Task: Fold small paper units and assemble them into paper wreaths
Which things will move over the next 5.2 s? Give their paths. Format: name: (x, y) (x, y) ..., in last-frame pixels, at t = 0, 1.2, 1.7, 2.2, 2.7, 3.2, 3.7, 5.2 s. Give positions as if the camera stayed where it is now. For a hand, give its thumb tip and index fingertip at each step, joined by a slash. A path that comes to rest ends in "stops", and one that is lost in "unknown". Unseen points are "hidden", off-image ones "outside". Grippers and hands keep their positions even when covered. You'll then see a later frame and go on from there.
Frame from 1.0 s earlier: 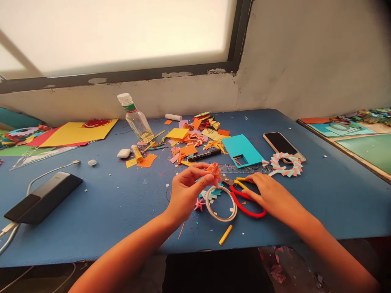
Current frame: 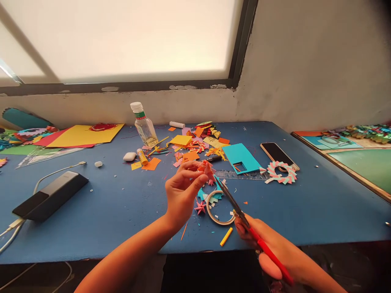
small pink-orange folded paper ornament: (207, 171) (207, 172) (207, 170) (211, 172) (216, 174) (217, 177) (216, 177) (217, 174)
scissors with red and yellow handles: hidden (232, 217) (233, 218) (275, 218) (239, 184) stops
left hand: (205, 177)/(203, 177) (206, 177)/(206, 180) (206, 177)/(205, 179) (207, 174)/(208, 173) (215, 182)/(213, 179) (219, 187)/(220, 181) (217, 187)/(219, 183) (214, 172)/(213, 173)

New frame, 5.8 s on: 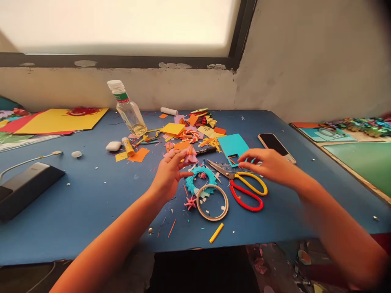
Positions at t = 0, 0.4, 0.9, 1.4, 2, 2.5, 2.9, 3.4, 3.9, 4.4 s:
small pink-orange folded paper ornament: (188, 156) (187, 156) (227, 158) (253, 160) (255, 161) (256, 160) (259, 159) (260, 159) (260, 158) (264, 158)
pink and pale blue paper wreath: (279, 166) (279, 166) (280, 166) (290, 156) (289, 155) (290, 155) (291, 154) (291, 153) stops
left hand: (188, 151)/(189, 153) (186, 151)/(187, 149) (229, 164)/(227, 157) (248, 166)/(257, 162) (250, 166)/(258, 164) (252, 165)/(261, 163) (258, 165)/(265, 163) (265, 168)/(266, 160) (264, 160)/(263, 159) (267, 161)/(267, 159)
right hand: (238, 164)/(238, 165) (246, 157)/(243, 152) (258, 163)/(253, 162) (263, 163)/(258, 161) (264, 163)/(259, 161) (265, 162)/(258, 161) (266, 161)/(260, 158) (268, 158)/(263, 156) (268, 161)/(264, 159) (270, 162)/(270, 160)

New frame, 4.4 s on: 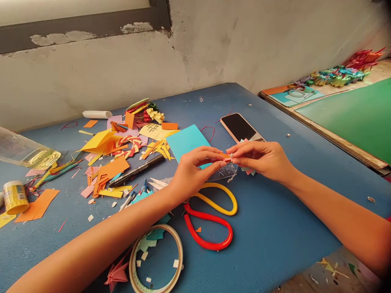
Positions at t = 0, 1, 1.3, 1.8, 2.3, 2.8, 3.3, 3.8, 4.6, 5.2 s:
small pink-orange folded paper ornament: (224, 159) (225, 168) (225, 170) (228, 170) (226, 169) (224, 165) (226, 164) (231, 169) stops
left hand: (227, 165)/(228, 161) (222, 173)/(233, 168) (222, 173)/(231, 171) (223, 175)/(231, 172) (225, 171)/(228, 170) (224, 170)/(228, 168) (225, 166)/(227, 164) (228, 171)/(230, 174) (229, 174)/(232, 177) (231, 174)/(231, 175)
right hand: (233, 163)/(233, 158) (234, 166)/(232, 167) (233, 167)/(232, 167) (234, 168)/(233, 166) (233, 167)/(228, 165) (233, 165)/(224, 166) (238, 162)/(233, 166) (239, 165)/(236, 166) stops

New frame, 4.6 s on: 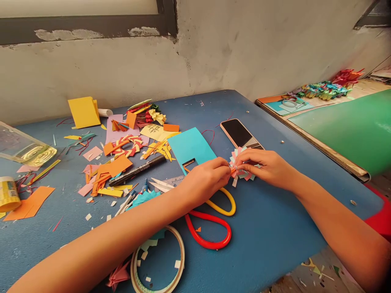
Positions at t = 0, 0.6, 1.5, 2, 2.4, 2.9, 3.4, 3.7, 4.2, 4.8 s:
left hand: (229, 176)/(231, 179) (231, 176)/(231, 177) (230, 175)/(229, 177) (234, 172)/(236, 177) (233, 169)/(233, 173) (236, 163)/(236, 168) (232, 161)/(233, 169) (235, 158)/(234, 162) (231, 169)/(228, 170) (228, 173)/(230, 173)
right hand: (240, 166)/(237, 170) (238, 167)/(236, 171) (239, 173)/(234, 172) (238, 173)/(233, 171) (237, 172)/(233, 170) (240, 167)/(234, 165) (239, 168)/(231, 165) (240, 166)/(235, 167) (242, 168)/(237, 165) (239, 167)/(233, 168)

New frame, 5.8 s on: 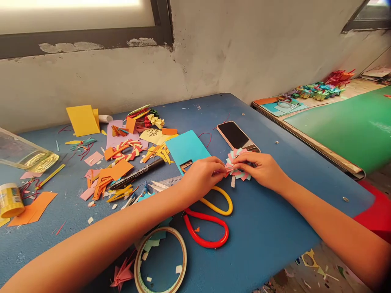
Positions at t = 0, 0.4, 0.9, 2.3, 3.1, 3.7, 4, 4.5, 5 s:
pink and pale blue paper wreath: (240, 164) (241, 162) (241, 161) (246, 164) (245, 165) (246, 164) (246, 164) (246, 163) (249, 162)
left hand: (226, 174)/(230, 176) (227, 176)/(232, 177) (226, 175)/(230, 178) (227, 187)/(225, 190) (231, 178)/(229, 181) (228, 181)/(225, 184) (227, 181)/(225, 184) (230, 181)/(227, 184) (229, 172)/(231, 174)
right hand: (234, 165)/(230, 166) (234, 167)/(229, 170) (231, 170)/(227, 172) (238, 177)/(237, 180) (237, 177)/(236, 181) (237, 177)/(234, 181) (238, 176)/(233, 181) (236, 178)/(232, 182) (242, 175)/(236, 159)

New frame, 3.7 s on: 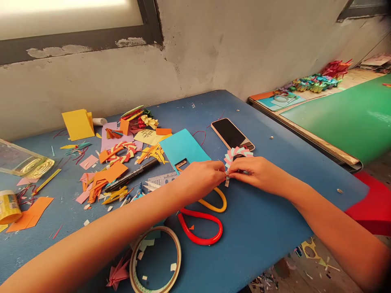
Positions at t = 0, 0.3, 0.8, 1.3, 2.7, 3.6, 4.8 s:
small pink-orange folded paper ornament: hidden hidden hidden (220, 171) (95, 260) hidden hidden
pink and pale blue paper wreath: (239, 161) (239, 161) (240, 159) (241, 157) (199, 118) (134, 140) (148, 169)
left hand: (222, 179)/(220, 182) (221, 179)/(220, 182) (224, 178)/(221, 182) (221, 169)/(223, 172) (60, 291)/(66, 228) unknown
right hand: (231, 174)/(229, 178) (231, 173)/(227, 178) (229, 175)/(226, 179) (233, 172)/(228, 156) unknown

